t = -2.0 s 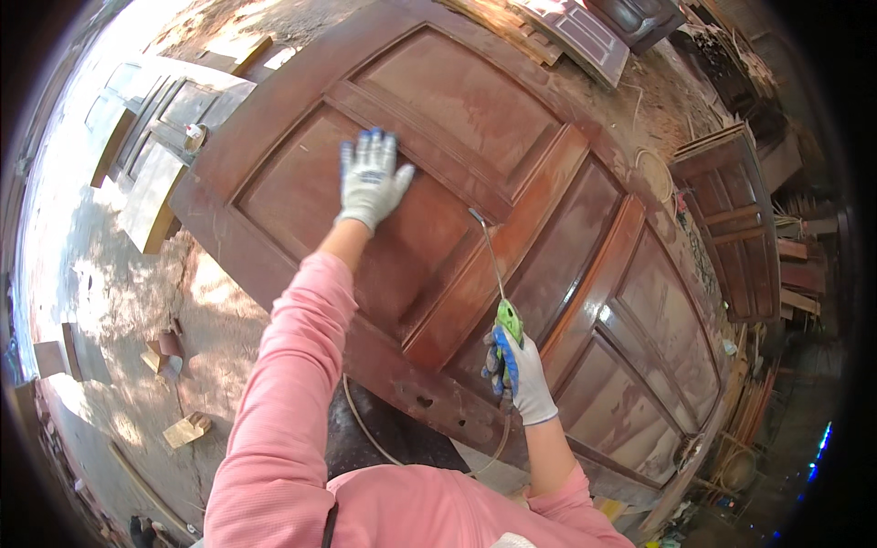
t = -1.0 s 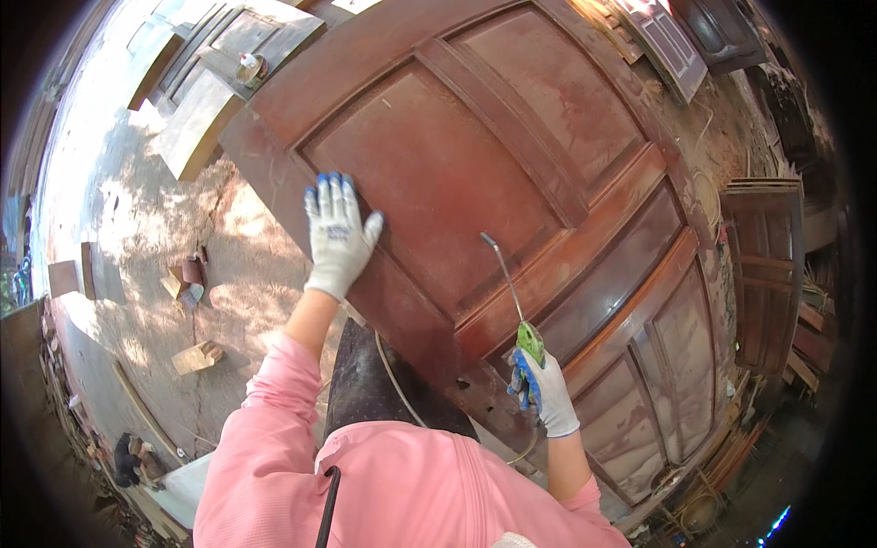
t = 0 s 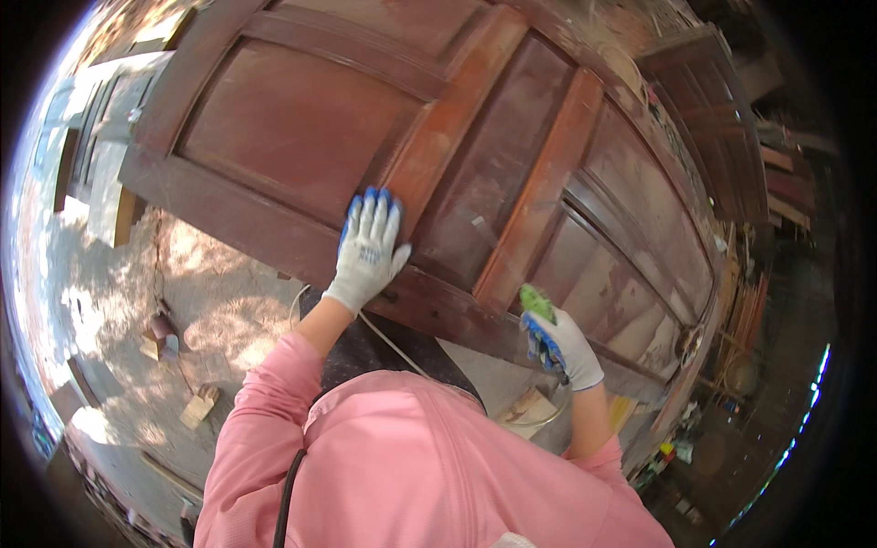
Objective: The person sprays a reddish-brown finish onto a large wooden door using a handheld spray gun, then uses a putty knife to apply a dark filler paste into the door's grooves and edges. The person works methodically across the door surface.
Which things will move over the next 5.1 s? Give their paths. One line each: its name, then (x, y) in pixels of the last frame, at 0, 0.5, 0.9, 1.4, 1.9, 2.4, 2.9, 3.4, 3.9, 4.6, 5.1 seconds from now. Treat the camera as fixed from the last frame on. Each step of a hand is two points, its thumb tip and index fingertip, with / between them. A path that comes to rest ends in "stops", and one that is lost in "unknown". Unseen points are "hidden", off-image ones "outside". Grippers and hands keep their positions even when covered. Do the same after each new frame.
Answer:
green air spray gun with hose: (536, 303) (555, 315) (569, 291) (578, 226) (597, 206) (588, 134) (533, 81) (488, 69) (438, 34) (421, 120) (188, 277)
left hand: (409, 249)/(395, 202) (461, 264)/(470, 219) (512, 265)/(531, 233) (476, 162)/(485, 128) (470, 162)/(481, 127) (385, 180)/(384, 137) (394, 187)/(391, 145) (398, 191)/(391, 148) (404, 192)/(397, 150) (412, 199)/(408, 168) (192, 367)/(206, 365)
right hand: (530, 312)/(527, 321) (546, 325)/(538, 330) (560, 293)/(552, 303) (574, 223)/(559, 234) (591, 198)/(576, 208) (581, 122)/(564, 134) (526, 71)/(511, 88) (480, 64)/(471, 83) (422, 29)/(420, 51) (418, 138)/(420, 134) (298, 302)/(293, 292)

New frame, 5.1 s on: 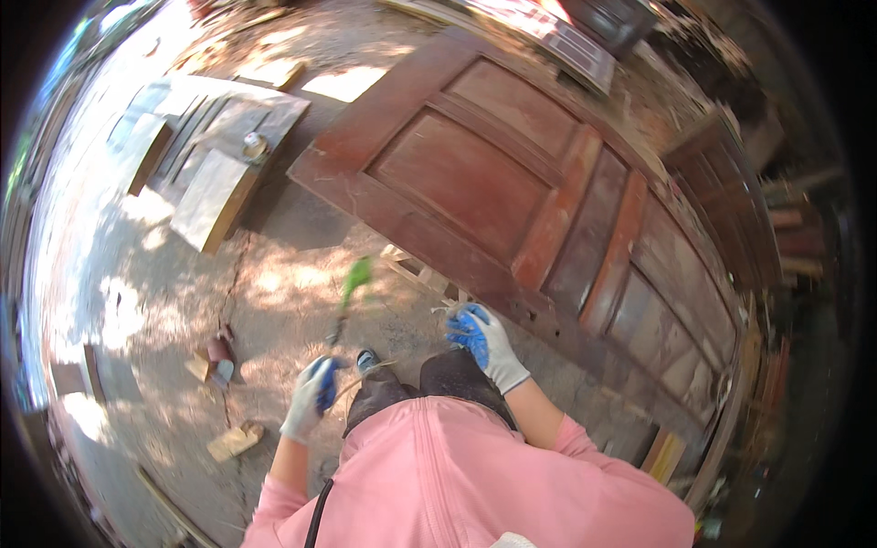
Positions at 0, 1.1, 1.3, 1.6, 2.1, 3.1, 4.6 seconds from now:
left hand: (331, 364)/(345, 366) (305, 325)/(303, 329) (340, 326)/(338, 329) (448, 324)/(451, 323) (459, 359)/(448, 359) (698, 395)/(694, 387) (712, 389)/(707, 386)
right hand: (461, 314)/(454, 308) (465, 489)/(459, 493) (477, 481)/(472, 482) (403, 494)/(398, 494) (451, 496)/(444, 494) (648, 472)/(646, 472) (727, 394)/(728, 389)

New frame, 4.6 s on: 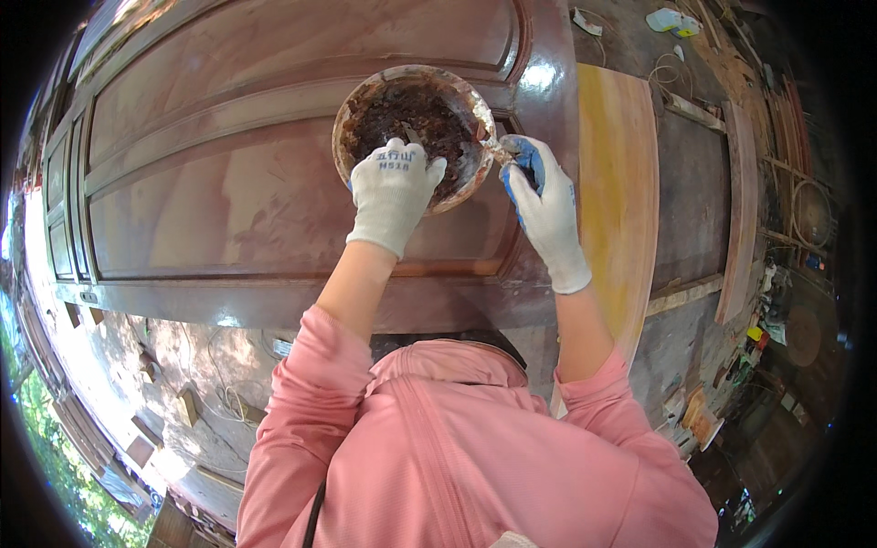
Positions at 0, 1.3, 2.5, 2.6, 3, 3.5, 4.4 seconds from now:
narrow putty knife: (499, 151) (528, 137) (475, 182) (522, 192) (478, 163) (467, 97) (546, 133)
flat metal scraper blade: (411, 134) hidden hidden hidden hidden hidden (442, 178)
left hand: (438, 166)/(414, 166) (441, 128)/(468, 122) (435, 188)/(460, 178) (433, 188)/(458, 180) (422, 200)/(451, 204) (371, 194)/(353, 193) (426, 209)/(416, 202)
right hand: (512, 162)/(510, 141) (543, 157)/(535, 140) (505, 202)/(496, 188) (532, 212)/(522, 197) (500, 185)/(493, 160) (476, 100)/(472, 81) (554, 149)/(551, 138)

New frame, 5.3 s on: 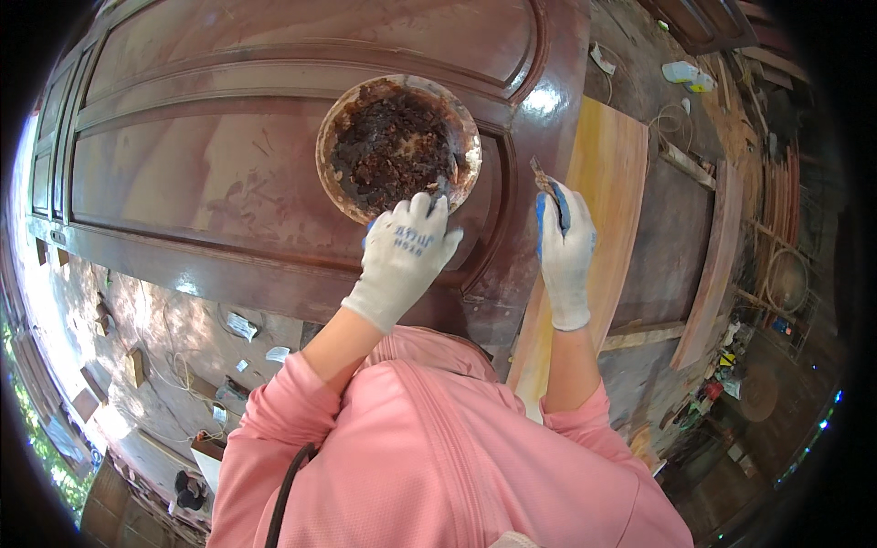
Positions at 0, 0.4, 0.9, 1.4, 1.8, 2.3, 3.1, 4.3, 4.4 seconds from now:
narrow putty knife: (543, 179) (508, 149) (410, 121) hidden hidden hidden (399, 129) hidden hidden
flat metal scraper blade: (444, 178) (439, 203) stops
left hand: (449, 231)/(438, 211) (333, 193)/(319, 177) (350, 191)/(338, 167) stops
right hand: (548, 195)/(549, 182) (517, 171)/(517, 152) (420, 125)/(415, 118) (423, 122)/(414, 117) (428, 131)/(415, 127) (440, 142)/(424, 140) (422, 125)/(405, 120) (414, 124)/(403, 123) (414, 125)/(403, 125)

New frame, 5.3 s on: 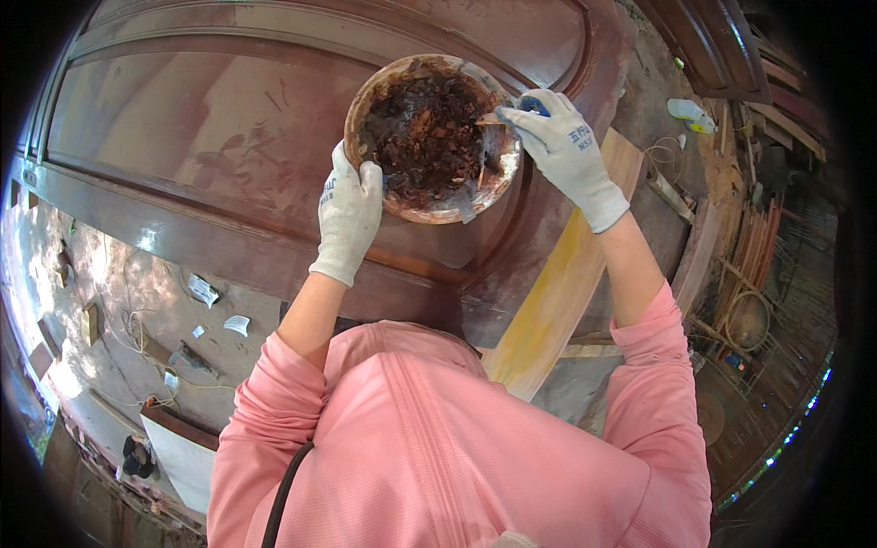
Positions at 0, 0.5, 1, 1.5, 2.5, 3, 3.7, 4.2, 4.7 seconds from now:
round bowl of dark filler paste: (432, 138) (432, 139) (432, 140) (429, 141) (429, 140) (431, 140) (395, 125) (316, 110) (322, 114)
narrow putty knife: (493, 119) (536, 125) (464, 123) hidden hidden (497, 118) (583, 157) (546, 201) (500, 252)
left hand: (366, 162)/(350, 140) (365, 159)/(349, 137) (366, 160)/(351, 138) (368, 160)/(354, 143) (370, 160)/(354, 143) (368, 160)/(353, 139) (315, 150)/(324, 137) (259, 165)/(268, 151) (218, 250)/(211, 227)
right hand: (520, 133)/(505, 115) (569, 140)/(555, 131) (501, 128)/(481, 112) (460, 128)/(446, 124) (460, 125)/(450, 114) (524, 126)/(512, 112) (591, 175)/(583, 158) (551, 219)/(544, 200) (509, 268)/(502, 247)

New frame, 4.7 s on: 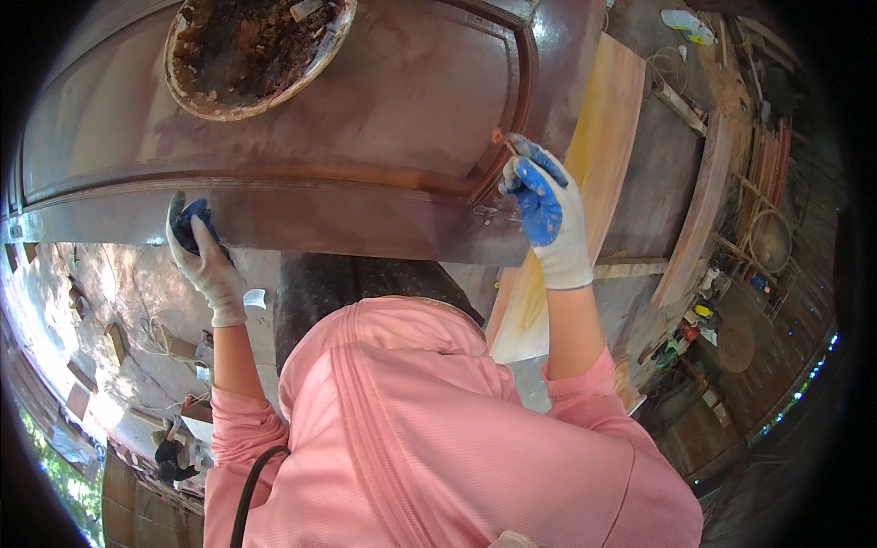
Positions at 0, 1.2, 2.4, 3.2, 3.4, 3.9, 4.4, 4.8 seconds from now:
narrow putty knife: (508, 147) (471, 214) (473, 219) (477, 217) stops
left hand: (194, 216)/(184, 195) (230, 163)/(228, 141) (405, 242)/(432, 230) (408, 239)/(435, 228) stops
right hand: (523, 163)/(511, 142) (461, 233)/(472, 223) (470, 239)/(482, 226) (465, 240)/(475, 231) (469, 241)/(479, 234) (475, 241)/(484, 234) stops

